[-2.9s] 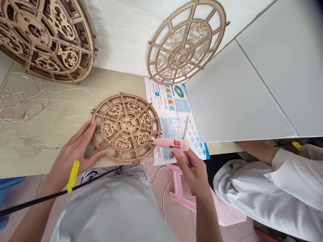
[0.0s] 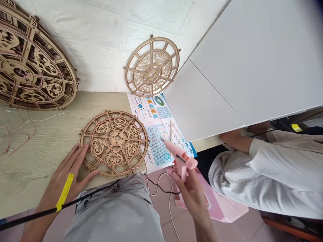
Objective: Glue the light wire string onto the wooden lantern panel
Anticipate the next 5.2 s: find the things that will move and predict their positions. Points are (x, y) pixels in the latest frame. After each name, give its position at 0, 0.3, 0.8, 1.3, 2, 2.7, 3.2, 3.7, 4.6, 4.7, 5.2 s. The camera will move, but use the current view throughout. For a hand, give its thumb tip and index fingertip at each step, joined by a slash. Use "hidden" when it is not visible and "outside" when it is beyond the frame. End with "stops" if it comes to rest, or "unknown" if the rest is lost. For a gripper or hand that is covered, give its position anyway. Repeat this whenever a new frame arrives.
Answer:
pink hot glue gun: (181, 157) (179, 135) (175, 137) (177, 141) stops
thin wooden stick: (170, 134) (170, 134) (170, 134) (171, 137) (185, 174) (145, 199) (156, 170) (132, 155) (123, 177) (124, 178) (132, 155)
left hand: (97, 171)/(87, 144) (95, 171)/(86, 145) (97, 171)/(89, 145) (97, 169)/(88, 144) (98, 171)/(90, 144) (101, 175)/(93, 150) (98, 176)/(101, 163) stops
right hand: (174, 173)/(180, 154) (183, 146)/(182, 134) (180, 146)/(183, 138) (166, 147)/(169, 152) (169, 166)/(172, 170) (125, 161)/(124, 157) (141, 151)/(134, 165) (125, 154)/(118, 165) (114, 173)/(115, 176) (114, 167)/(115, 176) (122, 145)/(123, 162)

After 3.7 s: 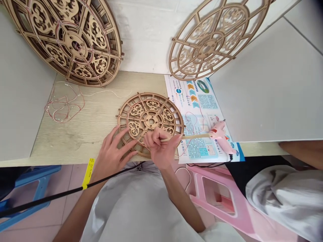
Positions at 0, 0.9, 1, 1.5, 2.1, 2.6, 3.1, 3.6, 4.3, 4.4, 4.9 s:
thin wooden stick: (184, 137) (170, 158) (170, 159) (178, 138) (179, 156) (197, 157) (182, 151) (147, 141) (269, 177) (277, 186) (167, 151)
left hand: (133, 152)/(136, 142) (134, 152)/(136, 142) (133, 152)/(136, 142) (133, 152)/(136, 141) (133, 152)/(136, 141) (134, 153)/(137, 141) (134, 151)/(136, 141) (132, 150)/(136, 140) (131, 151)/(137, 143) (132, 151)/(138, 142) (162, 154)/(160, 149)
right hand: (180, 133)/(161, 145) (163, 151)/(154, 155) (161, 145)/(154, 155) (169, 125)/(161, 144) (176, 139)/(162, 154) (196, 140)/(177, 155) (177, 134)/(162, 150) (134, 130)/(142, 145) (266, 153)/(231, 171) (249, 156)/(229, 171) (172, 155)/(170, 156)

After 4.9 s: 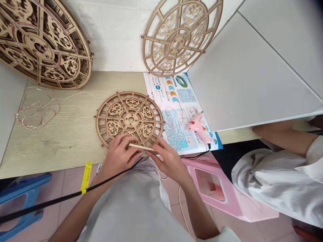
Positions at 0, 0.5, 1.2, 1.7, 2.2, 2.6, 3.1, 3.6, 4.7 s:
thin wooden stick: (145, 149) (141, 140) (141, 136) (141, 134) (141, 134) (140, 137) (144, 133) (173, 150) (170, 152)
right hand: (149, 152)/(148, 153) (145, 147)/(147, 152) (141, 144)/(147, 149) (143, 142)/(146, 146) (142, 142)/(147, 146) (142, 141)/(149, 147) (144, 139)/(148, 139) (160, 133)/(156, 150) (159, 136)/(155, 151)

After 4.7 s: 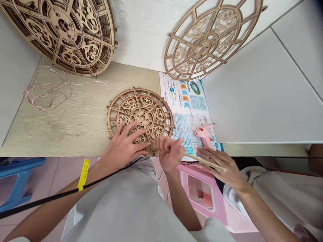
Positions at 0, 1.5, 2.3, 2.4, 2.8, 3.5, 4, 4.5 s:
thin wooden stick: (188, 155) (192, 142) (190, 145) (189, 135) (187, 127) (195, 148) (194, 138) (195, 137)
left hand: (146, 151)/(149, 144) (146, 150)/(149, 144) (146, 151)/(148, 144) (146, 150)/(149, 144) (147, 150)/(149, 144) (147, 140)/(143, 141) (149, 137)/(145, 140) (148, 140)/(143, 143)
right hand: (180, 138)/(168, 152) (189, 130)/(173, 147) (183, 127)/(171, 146) (180, 121)/(170, 141) (182, 116)/(172, 138) (193, 132)/(173, 148) (191, 125)/(173, 143) (194, 126)/(175, 143)

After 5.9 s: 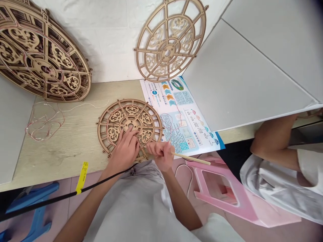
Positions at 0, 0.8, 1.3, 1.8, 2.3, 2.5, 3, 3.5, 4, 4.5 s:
thin wooden stick: (177, 155) (158, 130) (174, 132) (169, 144) (186, 131) (185, 138) (179, 149) (177, 158) (164, 131) (184, 142)
right hand: (169, 140)/(162, 155) (147, 121)/(148, 141) (171, 120)/(165, 140) (160, 130)/(155, 149) (182, 116)/(175, 137) (182, 124)/(173, 143) (175, 135)/(163, 151) (174, 141)/(162, 156) (154, 124)/(153, 143) (169, 137)/(175, 150)

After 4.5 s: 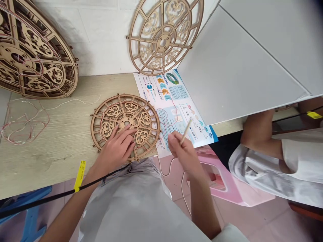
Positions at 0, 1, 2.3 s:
thin wooden stick: (183, 138) (155, 151) (150, 137)
left hand: (132, 144)/(131, 143) (135, 151)/(136, 144) (129, 149)/(137, 134)
right hand: (167, 133)/(173, 147) (156, 154)/(156, 155) (147, 146)/(151, 150)

